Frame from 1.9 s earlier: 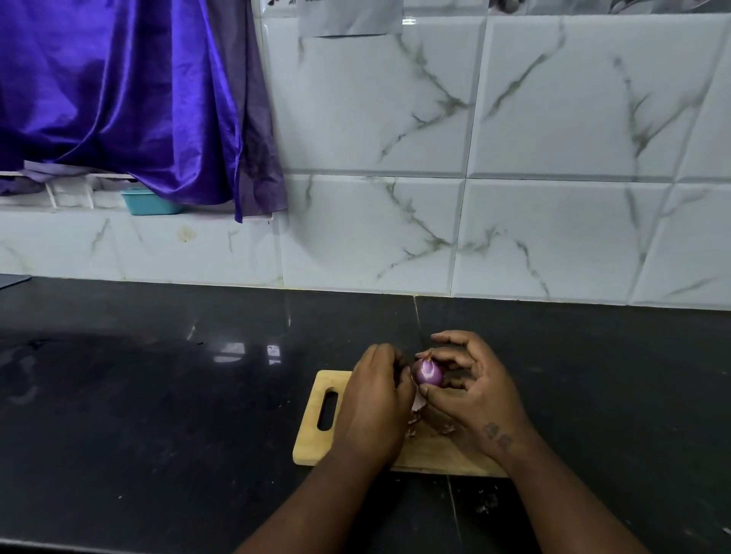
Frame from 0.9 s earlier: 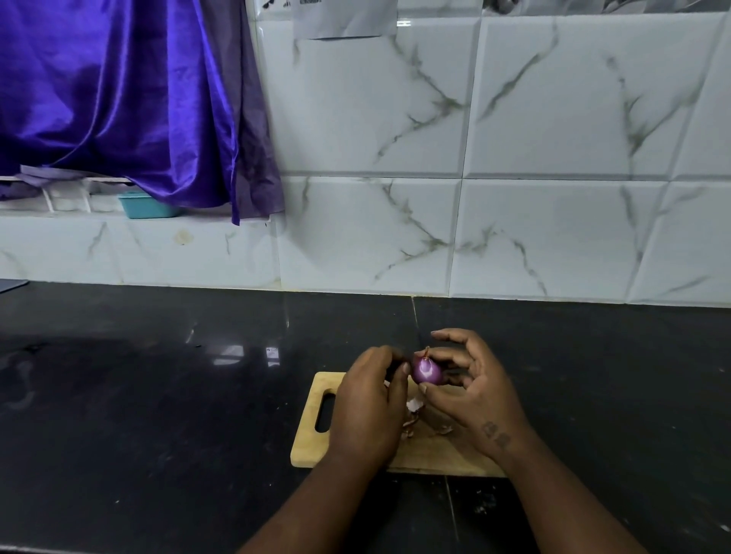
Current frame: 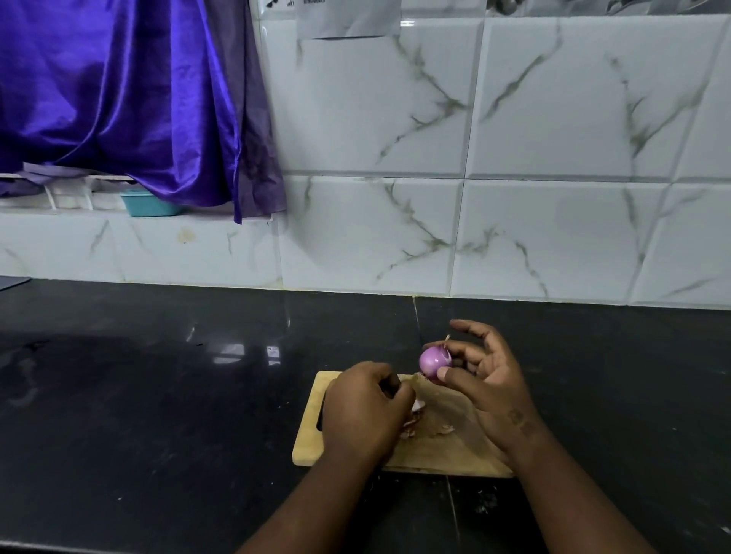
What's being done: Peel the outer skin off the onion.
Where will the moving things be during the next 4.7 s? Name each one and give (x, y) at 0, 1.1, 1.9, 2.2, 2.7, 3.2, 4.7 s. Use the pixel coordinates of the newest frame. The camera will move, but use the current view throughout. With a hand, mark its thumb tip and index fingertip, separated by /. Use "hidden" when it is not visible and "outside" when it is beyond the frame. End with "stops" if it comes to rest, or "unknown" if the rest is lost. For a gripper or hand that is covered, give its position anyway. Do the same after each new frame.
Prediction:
small purple onion: (434, 362) (440, 354) (428, 369) (427, 373) (427, 376) (420, 364) (427, 362)
left hand: (407, 380)/(400, 401) (419, 374)/(407, 391) (400, 365)/(404, 329) (407, 369)/(416, 355) (409, 366)/(416, 358) (394, 361)/(402, 355) (408, 368)/(412, 367)
right hand: (437, 375)/(450, 327) (436, 366)/(457, 327) (423, 386)/(424, 348) (420, 392)/(419, 362) (421, 390)/(417, 368) (418, 375)/(415, 351) (435, 367)/(425, 347)

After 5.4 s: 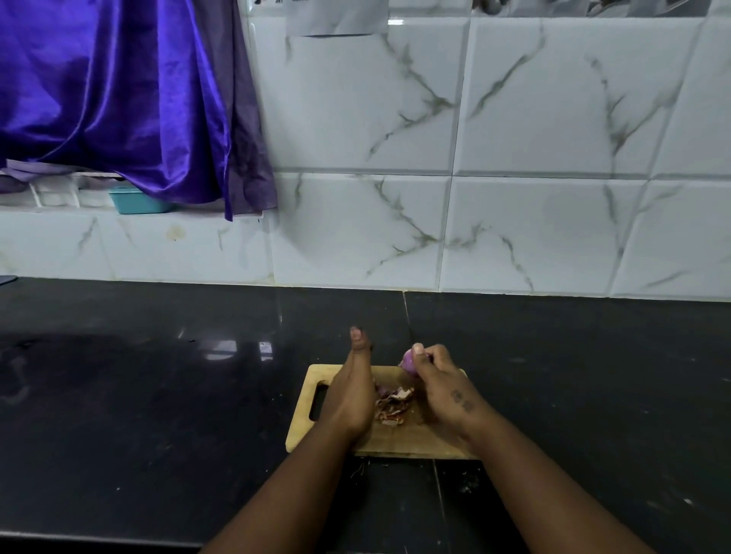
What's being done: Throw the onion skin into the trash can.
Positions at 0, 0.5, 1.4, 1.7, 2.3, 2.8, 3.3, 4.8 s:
small purple onion: (410, 361) (413, 356) (428, 361) (410, 380) (275, 430) outside outside (440, 348)
pile of onion skins: (393, 406) (402, 411) (411, 405) (356, 422) (185, 477) outside outside hidden
left hand: (355, 326)/(375, 335) (366, 329)/(402, 340) (409, 425)/(424, 413) (379, 405)/(399, 389) (180, 449)/(220, 401) outside outside (404, 436)/(409, 407)
right hand: (417, 342)/(409, 364) (427, 339)/(404, 355) (441, 346)/(421, 359) (427, 369)/(395, 379) (269, 388)/(226, 371) outside outside (453, 335)/(433, 346)

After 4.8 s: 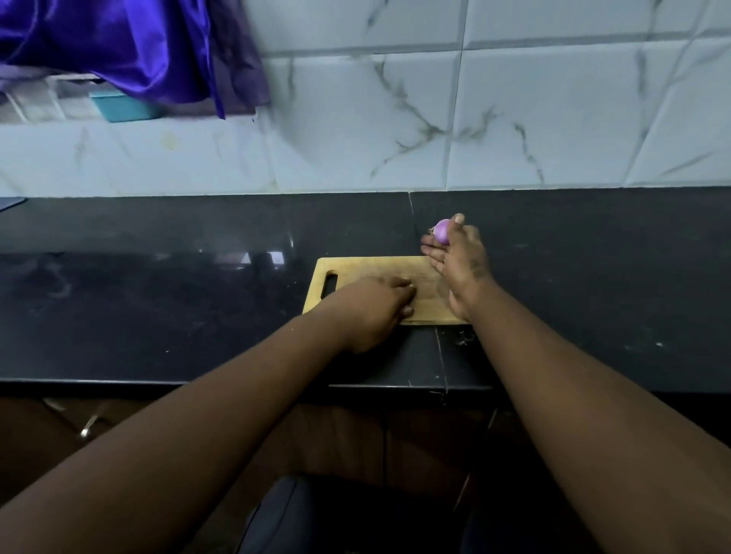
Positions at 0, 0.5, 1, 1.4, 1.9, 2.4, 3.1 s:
small purple onion: (443, 232) (433, 235) (340, 306) (84, 530) outside outside (187, 465)
left hand: (408, 306)/(413, 285) (377, 322)/(394, 316) (325, 340)/(320, 331) outside outside outside (177, 477)/(182, 468)
right hand: (456, 217)/(436, 231) (443, 215)/(430, 235) (356, 298)/(309, 304) (100, 502)/(53, 543) outside outside (168, 488)/(187, 463)

